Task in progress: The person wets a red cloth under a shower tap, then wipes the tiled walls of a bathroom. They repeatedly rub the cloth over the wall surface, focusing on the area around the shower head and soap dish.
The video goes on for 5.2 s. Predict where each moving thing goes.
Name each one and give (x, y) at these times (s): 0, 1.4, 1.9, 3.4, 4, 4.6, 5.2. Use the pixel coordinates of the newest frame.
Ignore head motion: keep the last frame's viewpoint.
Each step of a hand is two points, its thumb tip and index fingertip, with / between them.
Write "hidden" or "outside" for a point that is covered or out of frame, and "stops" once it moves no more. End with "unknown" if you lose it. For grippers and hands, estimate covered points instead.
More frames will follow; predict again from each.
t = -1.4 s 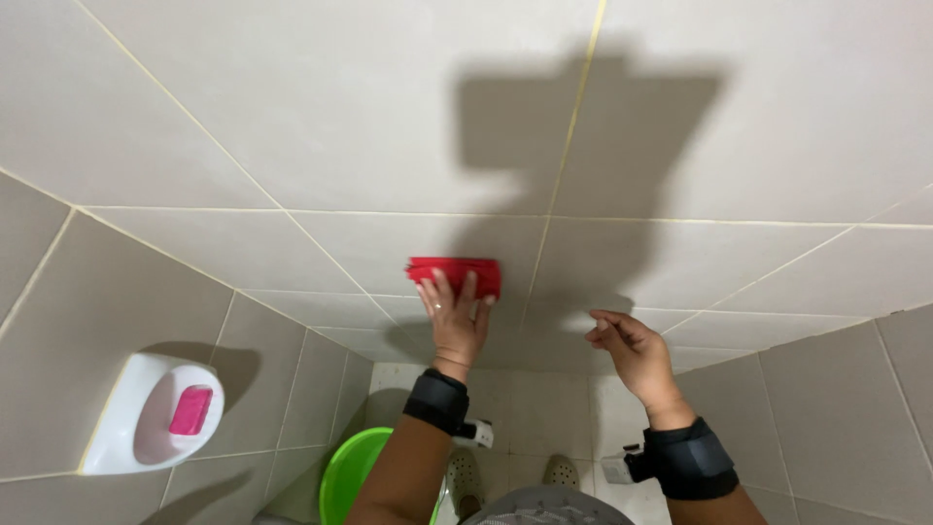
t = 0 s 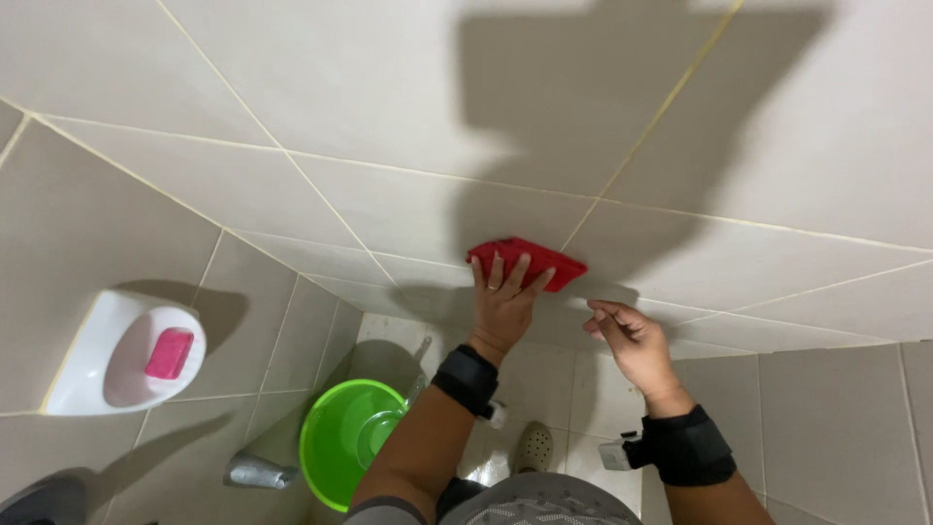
red cloth: (525, 262) (469, 243) (526, 272) (349, 242) (399, 240) (437, 233) (493, 217)
left hand: (524, 283)/(552, 270) (486, 255)/(481, 240) (540, 290)/(531, 270) (361, 253)/(346, 239) (412, 254)/(403, 236) (436, 256)/(444, 238) (522, 249)/(503, 211)
right hand: (601, 314)/(590, 304) (636, 328)/(625, 319) (627, 330)/(615, 321) (516, 318)/(510, 308) (498, 313)/(492, 301) (500, 307)/(493, 295) (538, 314)/(530, 292)

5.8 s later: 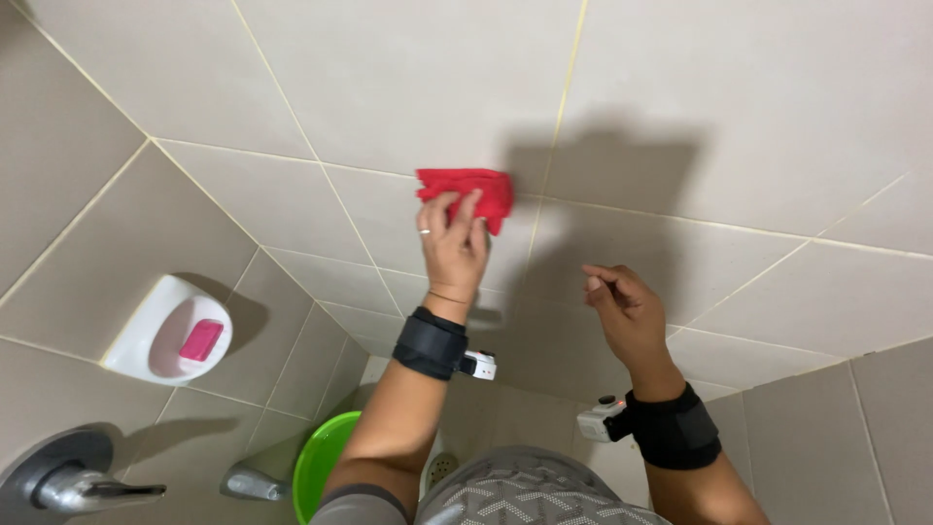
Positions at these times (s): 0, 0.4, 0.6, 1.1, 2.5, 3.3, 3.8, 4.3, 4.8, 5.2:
red cloth: (468, 195) (555, 202) (530, 194) (633, 132) outside (684, 133) (639, 171) (651, 164) (664, 193) (616, 250)
left hand: (484, 221)/(484, 192) (551, 231)/(559, 204) (547, 220)/(542, 187) (593, 193)/(599, 127) (536, 134)/(524, 86) (549, 184)/(538, 111) (538, 231)/(526, 180) (518, 256)/(509, 220) (524, 269)/(517, 241) (524, 278)/(518, 253)
right hand: (592, 281)/(583, 271) (593, 281)/(583, 270) (586, 277)/(575, 261) (615, 223)/(631, 167) outside (628, 174)/(653, 118) (609, 205)/(617, 158) (626, 200)/(618, 160) (642, 224)/(631, 191) (609, 272)/(586, 254)

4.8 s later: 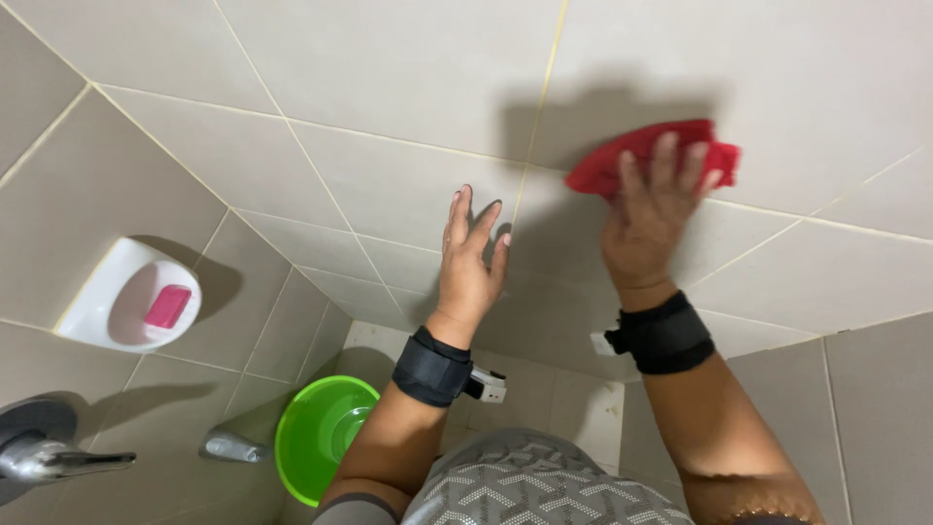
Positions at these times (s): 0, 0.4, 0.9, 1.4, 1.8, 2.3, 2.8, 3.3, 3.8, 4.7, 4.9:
red cloth: (653, 159) (600, 218) (528, 233) (621, 181) (611, 195) (703, 245) (628, 198) (615, 264) (622, 233) (641, 282) (617, 282)
left hand: (504, 237)/(497, 206) (504, 246)/(499, 219) (479, 258)/(484, 233) (507, 272)/(511, 252) (540, 261)/(548, 245) (565, 267)/(570, 252) (535, 282)/(540, 266) (517, 281)/(523, 264) (533, 278)/(536, 271) (516, 288)/(517, 279) (511, 292)/(513, 282)
right hand: (628, 192)/(619, 156) (591, 241)/(569, 222) (529, 258)/(502, 236) (602, 211)/(583, 185) (598, 223)/(573, 202) (682, 263)/(696, 235) (611, 221)/(598, 193) (611, 283)/(587, 264) (609, 250)/(598, 226) (633, 283)/(679, 279) (614, 286)/(648, 284)

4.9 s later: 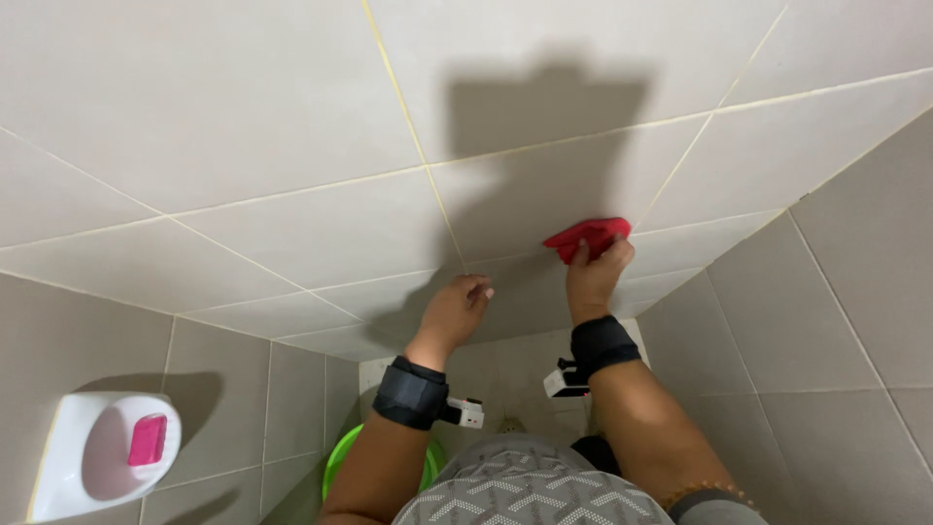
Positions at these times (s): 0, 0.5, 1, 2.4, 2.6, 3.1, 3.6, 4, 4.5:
red cloth: (588, 238) (526, 249) (524, 212) outside outside (682, 112) outside outside outside
left hand: (489, 291)/(487, 280) (464, 297)/(461, 283) (472, 288)/(468, 275) (593, 219)/(590, 203) (601, 211)/(599, 196) (597, 217)/(596, 201) (693, 133)/(693, 99) (760, 95)/(764, 42) (739, 125)/(732, 86)
right hand: (586, 243)/(618, 229) (530, 260)/(550, 241) (526, 229)/(531, 202) (663, 27)/outside outside (621, 158)/(714, 74) outside outside outside

